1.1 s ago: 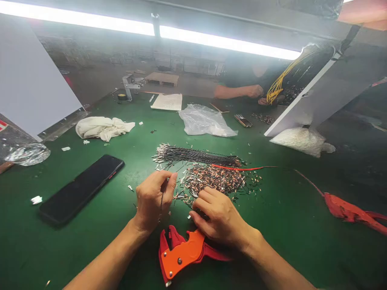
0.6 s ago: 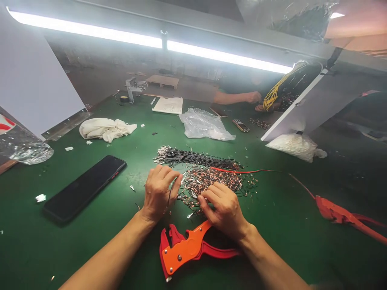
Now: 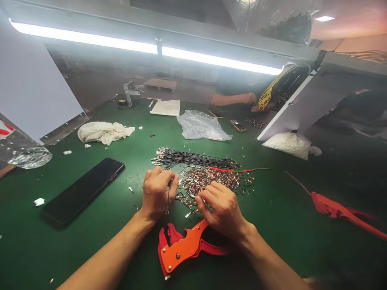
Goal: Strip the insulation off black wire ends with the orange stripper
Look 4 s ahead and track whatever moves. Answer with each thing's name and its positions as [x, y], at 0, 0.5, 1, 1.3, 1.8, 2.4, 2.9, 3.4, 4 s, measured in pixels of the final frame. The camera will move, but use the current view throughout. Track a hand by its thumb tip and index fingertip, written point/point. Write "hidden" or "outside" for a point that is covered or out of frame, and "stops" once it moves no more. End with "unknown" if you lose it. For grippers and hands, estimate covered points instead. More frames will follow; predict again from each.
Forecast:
orange wire stripper: [186, 246] [186, 246] [186, 246] [187, 248] [222, 180] [218, 189] stops
black wire with metal terminal: [168, 196] [166, 195] [159, 190] [160, 186] [153, 190] [155, 182] [157, 183] [161, 181] [160, 186]
left hand: [177, 177]/[174, 185] [177, 177]/[176, 183] [179, 178]/[177, 187] [180, 177]/[179, 188] [169, 175]/[171, 189] [168, 171]/[172, 183] [170, 172]/[173, 183] [173, 172]/[176, 182] [173, 175]/[177, 185]
right hand: [199, 198]/[202, 209] [200, 198]/[203, 210] [196, 245]/[200, 225] [209, 261]/[204, 231] [231, 202]/[219, 198] [233, 210]/[209, 208] [233, 211]/[210, 211] [235, 207]/[211, 208] [234, 206]/[214, 209]

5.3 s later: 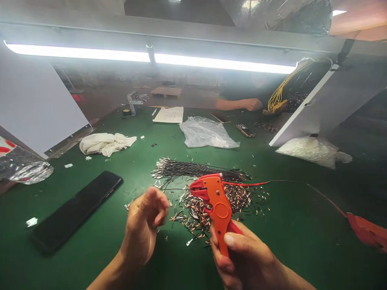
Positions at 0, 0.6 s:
left hand: [155, 188]/[165, 210] [194, 226]/[191, 218]
right hand: [226, 236]/[220, 243] [226, 227]/[218, 235]

